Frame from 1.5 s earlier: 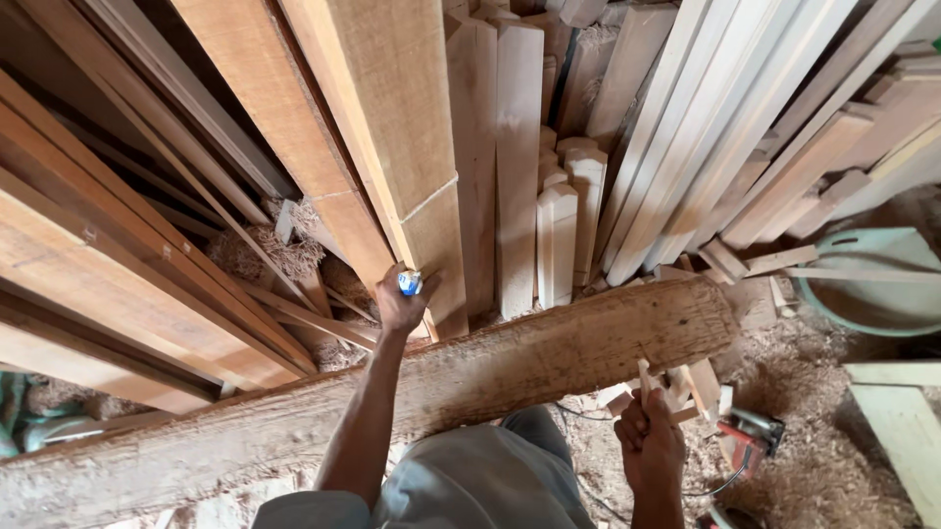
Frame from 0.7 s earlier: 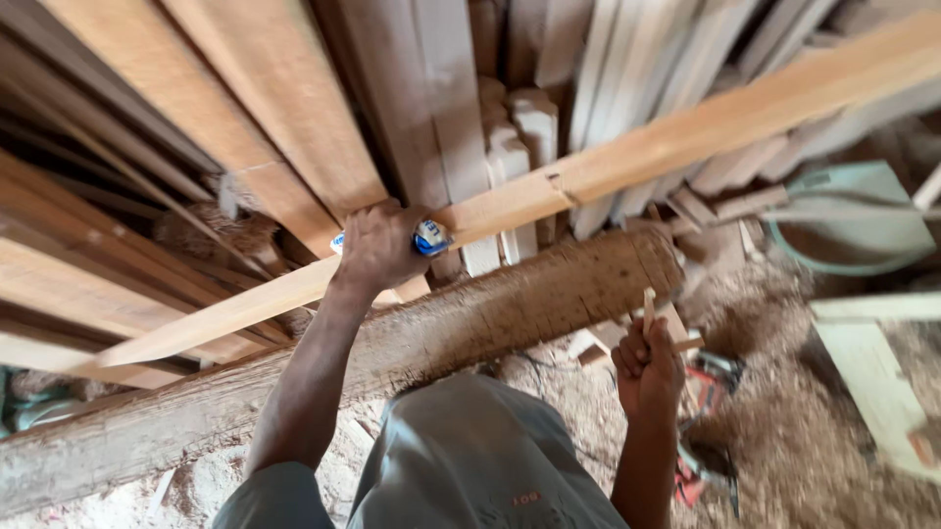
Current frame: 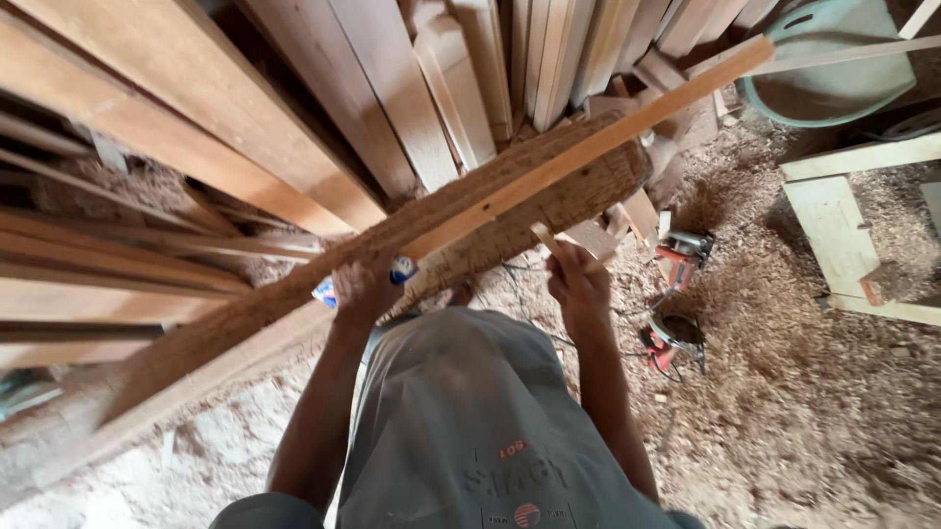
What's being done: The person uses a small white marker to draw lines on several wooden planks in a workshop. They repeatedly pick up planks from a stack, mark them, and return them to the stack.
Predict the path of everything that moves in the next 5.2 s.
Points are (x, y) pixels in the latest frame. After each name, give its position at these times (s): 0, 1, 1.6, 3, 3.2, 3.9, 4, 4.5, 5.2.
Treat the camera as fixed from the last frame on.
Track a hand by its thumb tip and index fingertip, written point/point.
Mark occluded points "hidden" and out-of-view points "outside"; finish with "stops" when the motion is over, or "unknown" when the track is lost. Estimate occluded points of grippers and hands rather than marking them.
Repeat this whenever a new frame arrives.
blue and white glue pouch: (391, 273) (397, 270) (394, 271) (366, 286) (368, 284) (394, 280) (395, 281) (367, 257) (348, 235)
small wooden applicator sticks: (550, 241) (497, 213) (511, 223) (410, 284) (411, 284) (443, 279) (457, 272) (490, 254) (445, 206)
long golden wooden plank: (441, 238) (429, 247) (425, 251) (392, 253) (392, 253) (392, 253) (392, 253) (401, 247) (379, 226)
left hand: (411, 266)/(399, 240) (415, 266)/(400, 243) (409, 280)/(401, 248) (396, 290)/(378, 292) (397, 291)/(381, 290) (414, 288)/(396, 270) (417, 295)/(395, 262) (387, 274)/(371, 257) (370, 241)/(348, 236)
right hand: (569, 246)/(553, 257) (509, 240)/(503, 206) (521, 249)/(516, 218) (428, 277)/(409, 280) (429, 278)/(410, 281) (465, 272)/(440, 276) (480, 270)/(457, 269) (512, 256)/(492, 252) (447, 230)/(447, 200)

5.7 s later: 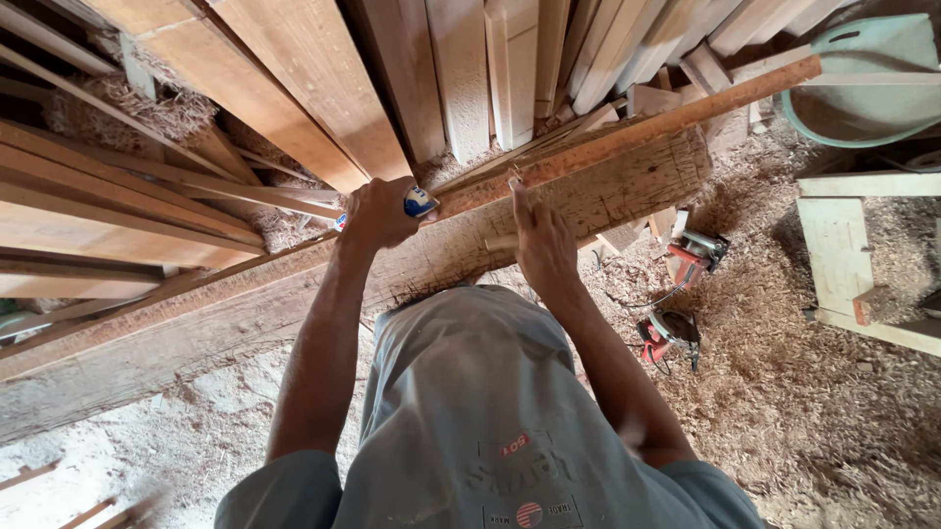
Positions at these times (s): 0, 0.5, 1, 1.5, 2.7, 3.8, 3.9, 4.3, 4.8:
blue and white glue pouch: (413, 204) (413, 205) (408, 168) (171, 148) (328, 170) (290, 218) (292, 217) outside outside
small wooden applicator sticks: (516, 188) (539, 194) (643, 178) (601, 146) (429, 199) (309, 225) (311, 225) (363, 187) (290, 118)
long golden wooden plank: (456, 200) (450, 197) (466, 158) outside (234, 14) stops
long orange-brown wooden plank: (235, 81) (235, 81) (235, 81) (235, 81) (235, 81) (235, 81) (235, 81) (235, 81) (124, 10)
left hand: (438, 216)/(414, 202) (436, 215)/(421, 182) (443, 169)/(450, 152) (200, 118)/(115, 82) (357, 168)/(344, 169) (309, 218)/(297, 214) (307, 215)/(300, 206) outside outside
right hand: (525, 222)/(523, 185) (536, 225)/(541, 187) (639, 195)/(646, 175) (602, 162)/(609, 132) (454, 212)/(436, 209) (329, 219)/(313, 219) (333, 218)/(315, 218) (385, 181)/(363, 187) (313, 114)/(289, 111)

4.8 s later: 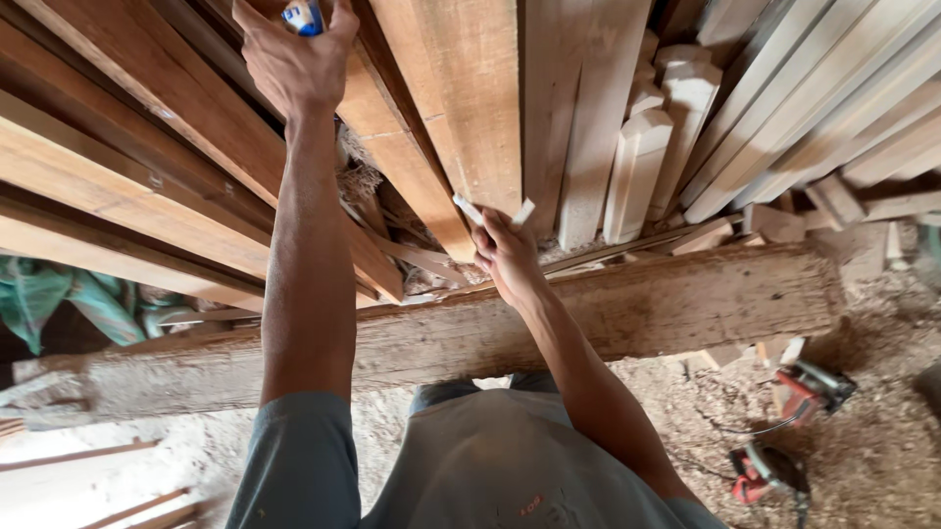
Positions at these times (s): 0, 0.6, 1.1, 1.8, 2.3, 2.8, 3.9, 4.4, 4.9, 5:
blue and white glue pouch: (303, 18) (252, 86) (257, 110) (271, 101) (371, 240) (382, 255) (295, 28) (373, 97) (384, 41) (384, 38)
small wooden applicator sticks: (469, 210) (394, 176) (385, 184) (403, 211) (411, 247) (417, 263) (428, 225) (404, 201) (405, 183) (407, 179)
long orange-brown wooden plank: (379, 125) (308, 132) (299, 152) (320, 152) (360, 132) (360, 132) (362, 127) (368, 138) (418, 135) (418, 131)
left hand: outside (293, 62)/(201, 33) (290, 85)/(189, 67) (302, 74)/(234, 67) (388, 244)/(382, 234) (397, 263)/(393, 260) (323, 16)/(289, 1) (383, 67)/(352, 52) (396, 34)/(362, 35) (394, 35)/(363, 35)
right hand: (489, 211)/(468, 204) (405, 175)/(390, 176) (379, 201)/(391, 173) (408, 210)/(405, 189) (430, 244)/(418, 250) (430, 255)/(418, 266) (445, 224)/(432, 231) (416, 217)/(415, 196) (423, 192)/(389, 164) (422, 187)/(386, 162)

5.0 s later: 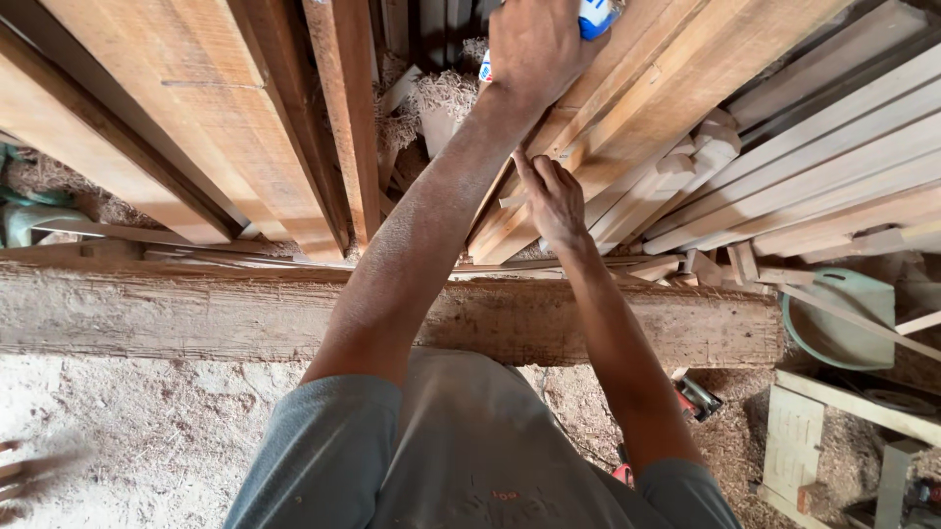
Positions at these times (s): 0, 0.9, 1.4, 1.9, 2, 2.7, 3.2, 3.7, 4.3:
blue and white glue pouch: (593, 18) (590, 23) (520, 73) outside outside (297, 71) (494, 293) (512, 304) (483, 328)
small wooden applicator sticks: (519, 159) (518, 163) (543, 211) (564, 264) (565, 261) (552, 261) (542, 267) (540, 289) (574, 290)
long orange-brown wooden plank: (562, 118) (516, 142) (506, 147) (375, 112) (357, 110) (359, 91) (412, 95) stops
left hand: (607, 20)/(570, 3) (606, 20)/outside (551, 56)/(521, 26) outside outside (332, 54)/(298, 28) (525, 270)/(525, 264) (546, 289)/(545, 293) (500, 314)/(503, 292)
right hand: (525, 169)/(511, 135) (533, 181)/(519, 142) (543, 233)/(543, 194) (558, 291)/(577, 253) (559, 289)/(578, 252) (546, 285)/(557, 254) (552, 285)/(541, 279) (569, 301)/(557, 304) (581, 301)/(562, 301)

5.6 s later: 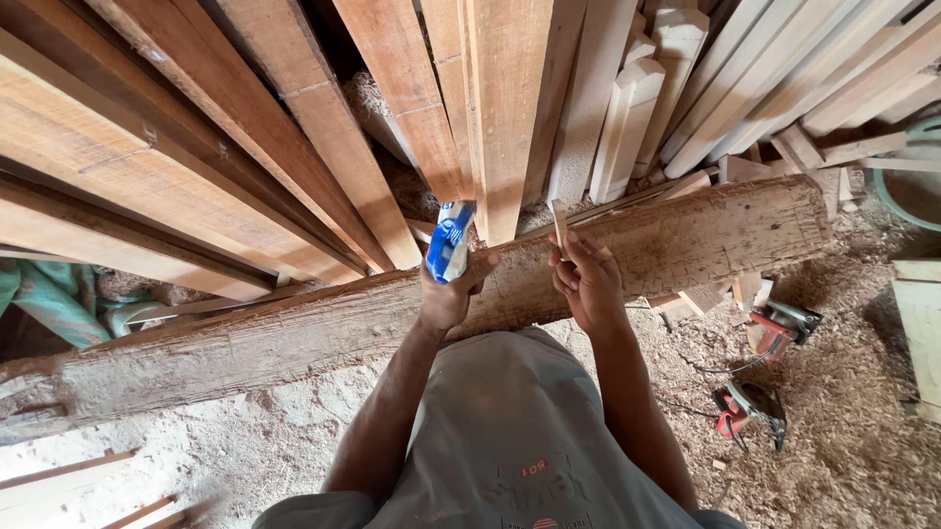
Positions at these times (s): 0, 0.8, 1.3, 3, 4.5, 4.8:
blue and white glue pouch: (450, 242) (456, 254) (453, 266) hidden (120, 238) (121, 237)
small wooden applicator sticks: (560, 228) (548, 226) (502, 250) (509, 233) (395, 199) (391, 201)
long reddish-brown wooden plank: (409, 96) (409, 96) (409, 96) hidden (254, 189) (233, 186)
left hand: (491, 258)/(478, 266) (500, 271)/(486, 228) (468, 272)/(456, 245) unknown
right hand: (575, 238)/(553, 241) (564, 238)/(544, 241) (531, 249)/(520, 254) (535, 234)/(516, 243) (403, 208)/(405, 217) (394, 204)/(386, 196)

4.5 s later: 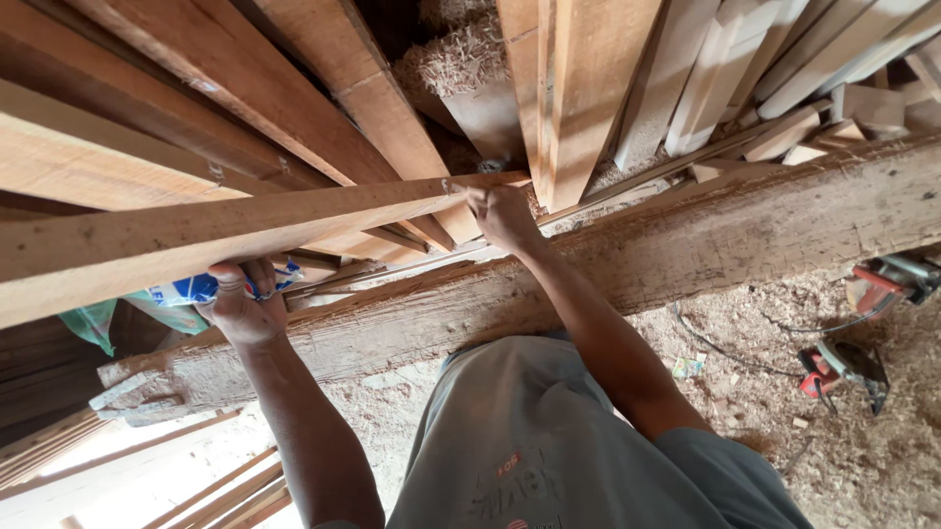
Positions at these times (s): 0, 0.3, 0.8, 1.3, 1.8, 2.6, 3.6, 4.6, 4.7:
blue and white glue pouch: (206, 287) (206, 285) (234, 273) (240, 163) (240, 11) (435, 253) (444, 272) (298, 75) (321, 69)
small wooden applicator sticks: (460, 188) (458, 193) (469, 185) (509, 183) (592, 189) (485, 234) (469, 251) (433, 189) (432, 183)
long reddish-brown wooden plank: (324, 213) (299, 216) (217, 223) (198, 290) (179, 115) (303, 233) (303, 233) (218, 168) (243, 177)
left hand: (216, 266)/(223, 242) (224, 260)/(228, 247) (275, 244)/(261, 242) (275, 131)/(246, 129) (288, 36)/(238, 38) (461, 256)/(444, 256) (459, 284)/(444, 267) (309, 40)/(274, 49) (331, 38)/(291, 47)
right hand: (470, 198)/(473, 206) (462, 197)/(451, 187) (476, 183)/(465, 175) (499, 177)/(485, 166) (595, 183)/(580, 172) (507, 232)/(488, 226) (489, 246)/(475, 242) (436, 184)/(425, 183) (432, 176)/(423, 176)

